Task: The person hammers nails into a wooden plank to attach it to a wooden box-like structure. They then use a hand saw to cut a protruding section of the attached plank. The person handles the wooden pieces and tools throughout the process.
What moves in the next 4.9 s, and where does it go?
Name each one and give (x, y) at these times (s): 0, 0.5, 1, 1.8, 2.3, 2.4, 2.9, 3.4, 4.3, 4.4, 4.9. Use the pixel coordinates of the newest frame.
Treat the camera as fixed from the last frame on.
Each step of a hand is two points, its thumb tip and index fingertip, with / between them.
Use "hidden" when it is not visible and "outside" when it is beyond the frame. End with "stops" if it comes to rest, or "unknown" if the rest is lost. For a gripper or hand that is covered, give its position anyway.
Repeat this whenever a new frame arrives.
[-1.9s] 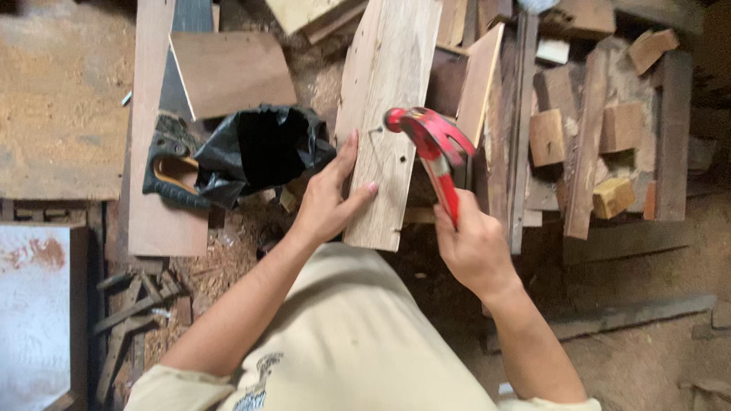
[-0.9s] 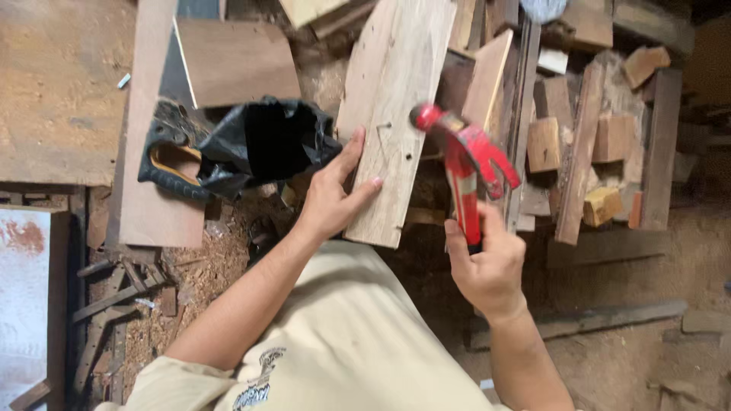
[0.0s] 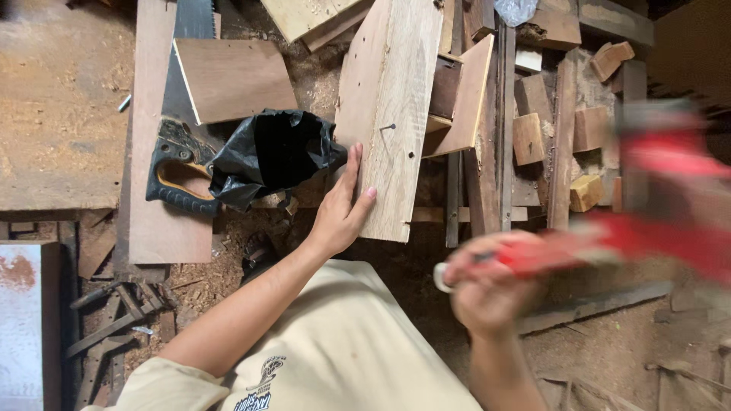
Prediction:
red claw hammer: (594, 237) (464, 182) (421, 187) (421, 191) (643, 357) (543, 201) (535, 177) (416, 173) (416, 167) (419, 165) (424, 166)
right hand: (488, 263)/(483, 249) (454, 236)/(451, 221) (418, 234)/(424, 218) (419, 234)/(427, 221) (538, 308)/(517, 290) (467, 261)/(455, 246) (480, 239)/(484, 216) (419, 221)/(428, 211) (425, 213)/(439, 209) (429, 211)/(438, 205) (431, 213)/(440, 211)

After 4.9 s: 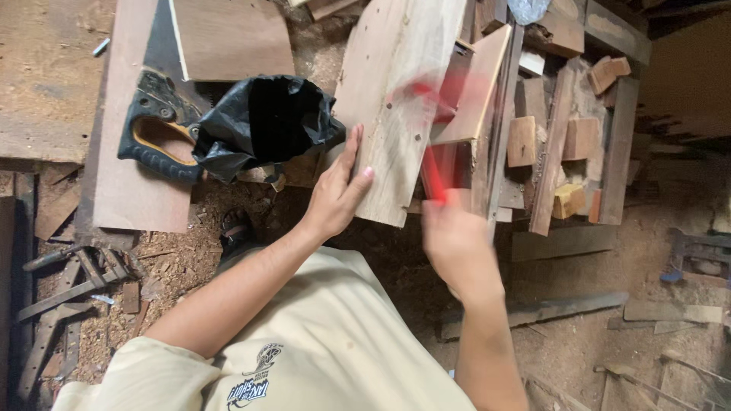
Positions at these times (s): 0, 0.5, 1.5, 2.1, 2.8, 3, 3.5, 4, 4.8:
red claw hammer: (434, 154) (518, 175) (476, 148) (446, 140) (507, 171) (514, 140) (507, 92) (499, 97) (486, 94)
steel nail: hidden hidden hidden (274, 134) (377, 33) (392, 5) outside outside outside
left hand: (368, 173)/(352, 126) (283, 159)/(276, 165) (270, 134)/(265, 126) (270, 132)/(264, 101) (379, 38)/(364, 2) (403, 14)/outside (406, 8)/outside outside (421, 3)/outside
right hand: (437, 202)/(445, 201) (500, 220)/(488, 220) (463, 216)/(458, 200) (422, 208)/(424, 195) (462, 221)/(465, 211) (479, 190)/(478, 181) (482, 144)/(481, 137) (475, 148)/(474, 141) (472, 136)/(461, 135)

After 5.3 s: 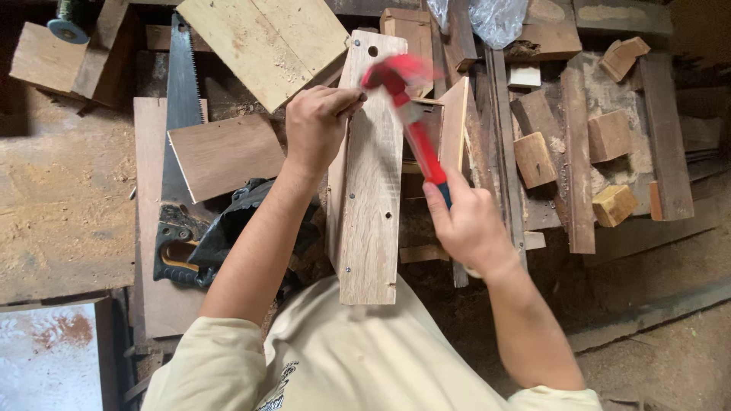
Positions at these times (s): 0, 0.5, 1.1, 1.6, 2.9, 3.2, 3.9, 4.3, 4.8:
red claw hammer: (418, 135) (418, 135) (466, 109) (418, 139) (416, 132) (433, 117) (428, 133) (640, 176) (377, 157)
steel nail: (362, 96) (360, 98) (360, 100) (346, 100) stops
left hand: (362, 96)/(358, 92) (360, 96)/(357, 91) (357, 99)/(357, 92) (363, 171)/(338, 122) (361, 191)/(331, 146) (360, 191)/(332, 145) (357, 188)/(329, 143) (355, 190)/(330, 146) (357, 189)/(335, 148)
right hand: (429, 179)/(430, 166) (432, 177)/(439, 166) (464, 182)/(466, 180) (428, 190)/(431, 186) (439, 184)/(441, 172) (442, 178)/(446, 176) (440, 184)/(449, 181) (588, 199)/(571, 169) (398, 199)/(405, 189)

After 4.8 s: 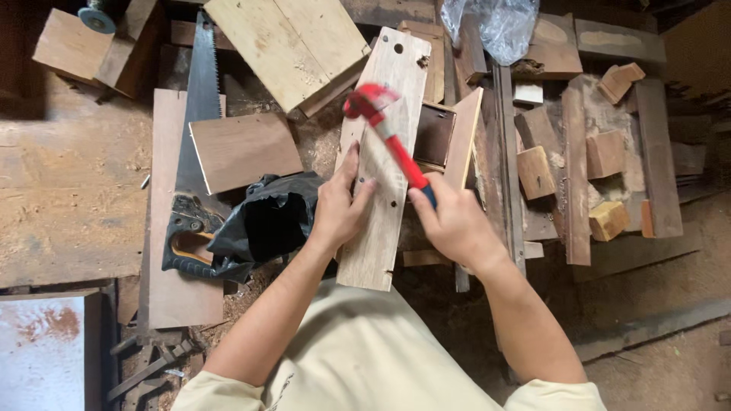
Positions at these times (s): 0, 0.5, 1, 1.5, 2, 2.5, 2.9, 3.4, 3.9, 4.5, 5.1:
red claw hammer: (396, 148) (482, 110) (618, 106) (418, 132) (660, 165) (456, 96) (586, 128) (619, 109) (413, 118) (616, 158) (666, 167)
wooden box structure with plank: (392, 151) (389, 147) (393, 145) (393, 141) (393, 142) (392, 139) stops
left hand: (371, 181)/(353, 140) (369, 179)/(350, 137) (368, 177)/(351, 136) (368, 176)/(353, 135) (366, 175)/(348, 133) (366, 172)/(349, 134) (366, 173)/(350, 135) (362, 169)/(347, 132) (363, 167)/(350, 132) stops
right hand: (415, 190)/(421, 182) (450, 158)/(452, 155) (575, 156)/(555, 144) (431, 175)/(441, 158) (552, 149)/(551, 117) (459, 161)/(459, 163) (476, 158)/(470, 165) (563, 157)/(542, 154) (422, 171)/(431, 163) (470, 145)/(476, 143) (674, 182)/(622, 161)

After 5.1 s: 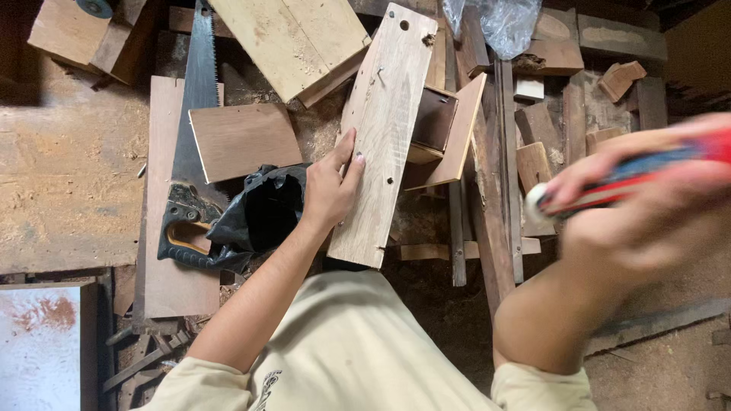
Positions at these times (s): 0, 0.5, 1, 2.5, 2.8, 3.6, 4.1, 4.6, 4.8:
red claw hammer: (674, 160) (429, 96) (433, 107) (426, 98) (563, 99) (533, 78) (419, 87) (473, 105) (420, 97)
right hand: (682, 175)/(629, 154) (435, 155)/(447, 147) (438, 144)/(448, 142) (434, 147)/(446, 147) (496, 143)/(494, 129) (513, 122)/(502, 119) (435, 140)/(448, 140) (447, 139)/(462, 105) (429, 148)/(441, 148)

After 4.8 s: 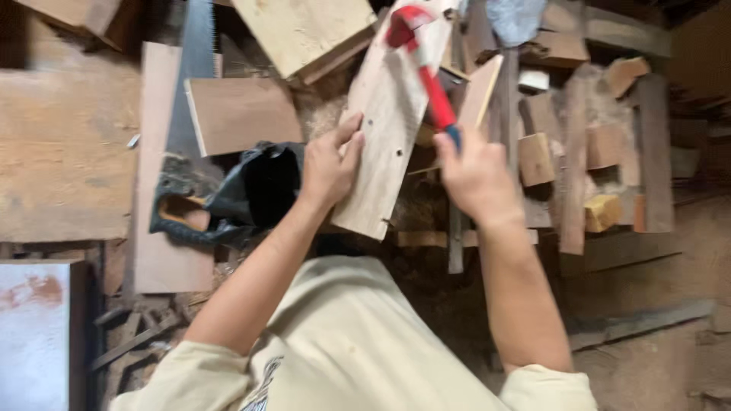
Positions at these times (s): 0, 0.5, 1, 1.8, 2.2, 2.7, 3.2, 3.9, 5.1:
red claw hammer: (429, 78) (424, 74) (495, 63) (537, 139) (492, 138) (496, 131) stops
wooden box structure with plank: (405, 103) (405, 97) (400, 101) (415, 109) (438, 92) (440, 96) (385, 95) (371, 111) (359, 134)
left hand: (361, 129)/(360, 109) (358, 127)/(358, 107) (355, 127)/(355, 107) (353, 124)/(345, 96) (419, 187)/(387, 108) (400, 181)/(382, 102) (342, 152)/(304, 71) (308, 191)/(270, 136) (286, 109)/(261, 60)
right hand: (437, 132)/(448, 133) (437, 114)/(448, 109) (472, 91)/(471, 83) (529, 181)/(547, 180) (501, 168)/(513, 161) (470, 169)/(480, 146) (419, 173)/(460, 137) (473, 102)/(467, 92) (445, 227)/(457, 221)

